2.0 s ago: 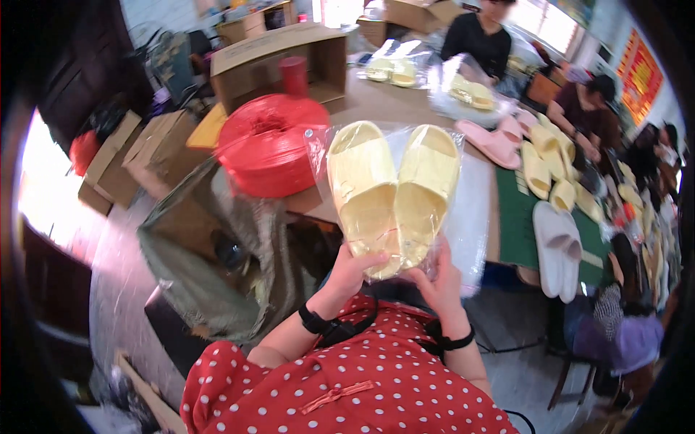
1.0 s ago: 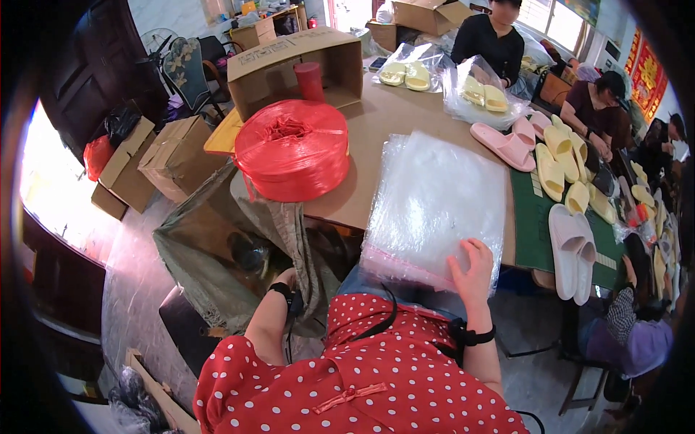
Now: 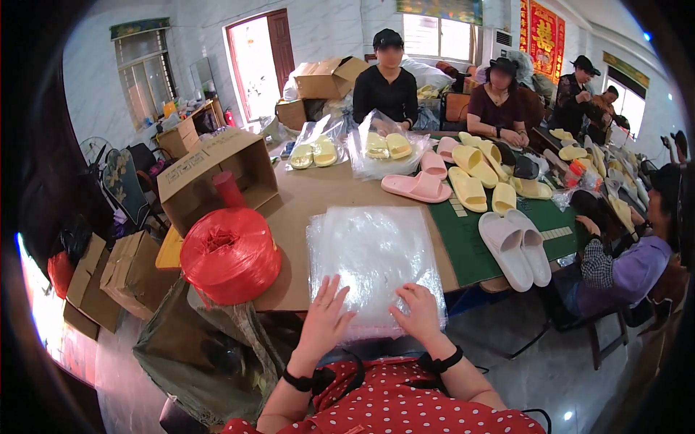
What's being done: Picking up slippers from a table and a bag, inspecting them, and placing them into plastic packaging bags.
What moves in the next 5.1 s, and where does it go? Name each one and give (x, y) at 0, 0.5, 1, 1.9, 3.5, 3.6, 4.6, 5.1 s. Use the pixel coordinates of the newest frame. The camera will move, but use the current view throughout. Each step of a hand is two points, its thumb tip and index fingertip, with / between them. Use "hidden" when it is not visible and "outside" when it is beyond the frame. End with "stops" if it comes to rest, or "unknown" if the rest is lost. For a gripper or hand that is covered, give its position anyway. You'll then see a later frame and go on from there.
pair of light grey slippers: (515, 248) (515, 248) (515, 248) (508, 251) (376, 275) (376, 275) (376, 261) (375, 265)
left hand: (350, 312)/(345, 287) (359, 303)/(357, 284) (357, 303)/(356, 284) (358, 303)/(357, 284) stops
right hand: (393, 309)/(400, 293) (360, 308)/(365, 282) (440, 283)/(451, 270) (524, 277)/(541, 273) (401, 341)/(392, 308) (400, 341)/(391, 308) (385, 315)/(376, 292) (370, 287)/(382, 264)

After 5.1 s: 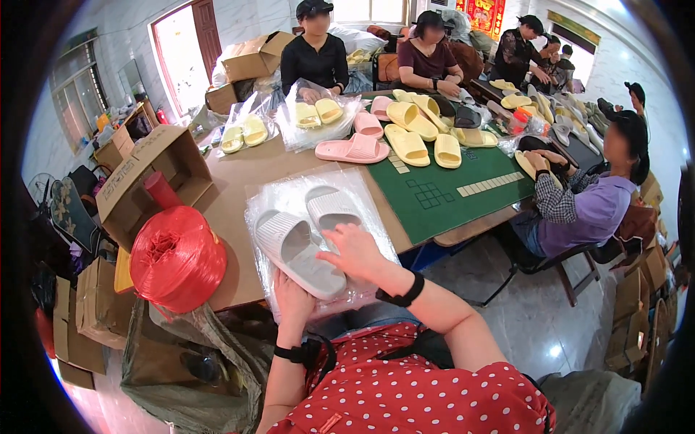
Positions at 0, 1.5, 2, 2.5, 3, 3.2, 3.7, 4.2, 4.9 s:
pair of light grey slippers: (318, 239) (320, 242) (321, 243) (360, 237) (415, 244) (416, 245) (383, 271) (360, 287) (365, 285)
clear plastic packaging bag: (323, 239) (323, 239) (323, 239) (323, 239) (310, 235) (314, 240) (315, 235) (315, 224) (309, 217)
left hand: (316, 280)/(308, 261) (318, 283)/(312, 265) (318, 281)/(314, 263) (321, 276)/(306, 258) (328, 288)/(323, 262) (322, 290)/(320, 268) (318, 277)/(319, 260) (318, 273)/(317, 262) (311, 247)/(317, 232)
right hand: (319, 262)/(327, 236) (339, 271)/(342, 246) (309, 240)/(329, 237) (362, 228)/(375, 238) (422, 239)/(420, 248) (426, 237)/(422, 243) (392, 264)/(390, 254) (371, 284)/(368, 275) (367, 281)/(379, 283)

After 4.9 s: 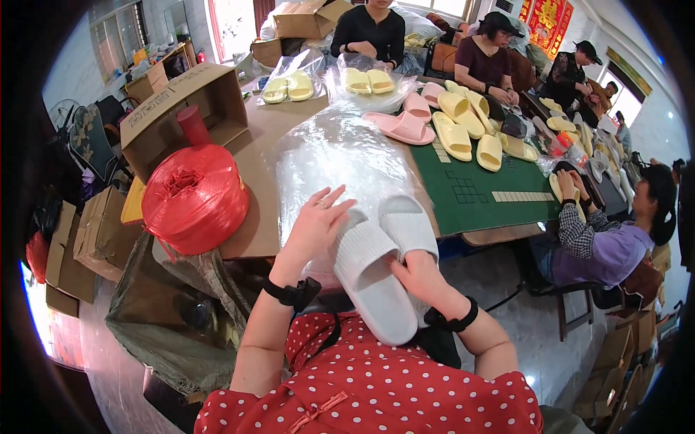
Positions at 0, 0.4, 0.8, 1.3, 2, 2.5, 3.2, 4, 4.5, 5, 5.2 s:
pair of light grey slippers: (386, 264) (375, 248) (366, 204) (352, 212) (349, 203) (350, 190) (361, 190) stops
clear plastic packaging bag: (347, 182) (358, 196) (355, 203) (349, 213) (349, 211) (349, 204) (356, 204) stops
left hand: (342, 213)/(350, 200) (364, 240)/(380, 225) (367, 256)/(385, 239) (334, 262)/(313, 220) (333, 259)/(308, 218) (335, 249)/(307, 217) (326, 247)/(308, 219) stops
right hand: (389, 261)/(400, 265) (376, 247)/(383, 248) (358, 210)/(370, 213) (379, 277)/(377, 241) (373, 266)/(387, 222) (375, 243)/(393, 216) (373, 254)/(390, 226) stops

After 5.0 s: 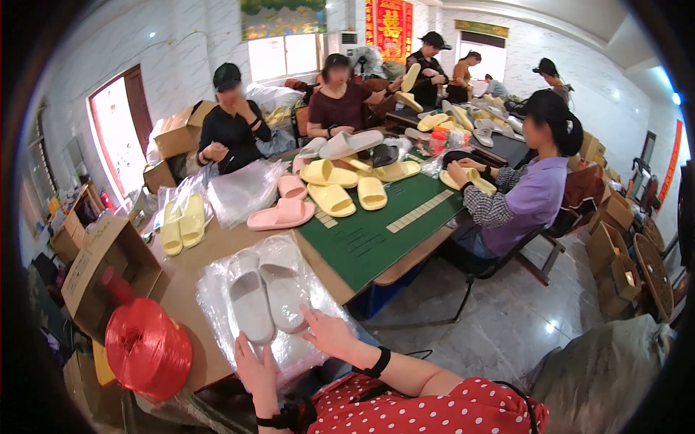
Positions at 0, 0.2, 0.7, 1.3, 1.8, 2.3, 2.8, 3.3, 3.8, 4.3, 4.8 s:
right hand: (307, 336)/(305, 305) (308, 336)/(307, 304) (310, 335)/(309, 303) (310, 333)/(308, 301) (310, 336)/(309, 304) (309, 336)/(307, 304) (309, 335)/(307, 305) (310, 337)/(307, 305) (321, 335)/(317, 319) (342, 306)/(336, 285) (359, 302)/(348, 279)

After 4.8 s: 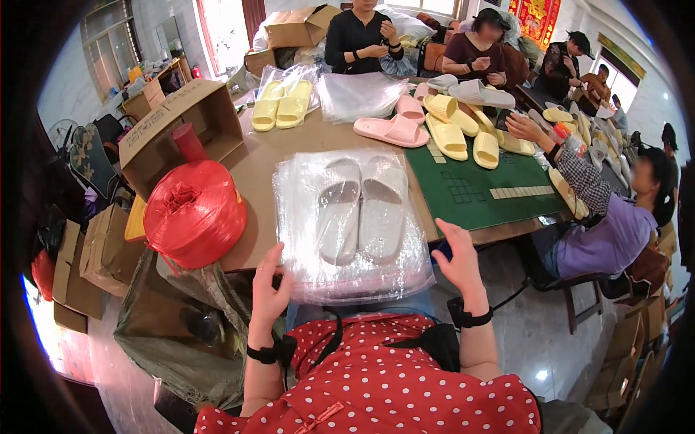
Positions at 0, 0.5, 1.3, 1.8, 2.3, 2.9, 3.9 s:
left hand: (289, 276)/(282, 248) (307, 262)/(314, 258) (316, 258)/(318, 256) (312, 252)/(315, 249) (308, 247)/(312, 246) stops
right hand: (439, 249)/(441, 220) (401, 251)/(400, 245) (404, 252)/(406, 246) (387, 248)/(388, 240) stops

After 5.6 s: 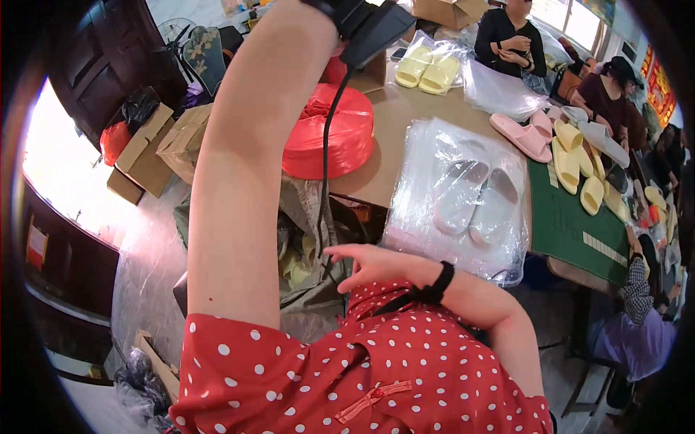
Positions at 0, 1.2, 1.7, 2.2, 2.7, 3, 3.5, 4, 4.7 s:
right hand: (341, 291)/(329, 249) (339, 237)/(341, 237) (340, 259)/(336, 254) (352, 258)/(344, 251) (364, 291)/(344, 258) (476, 262)/(475, 252) (520, 265)/(523, 241) (512, 255)/(514, 255) (451, 250)/(456, 223)

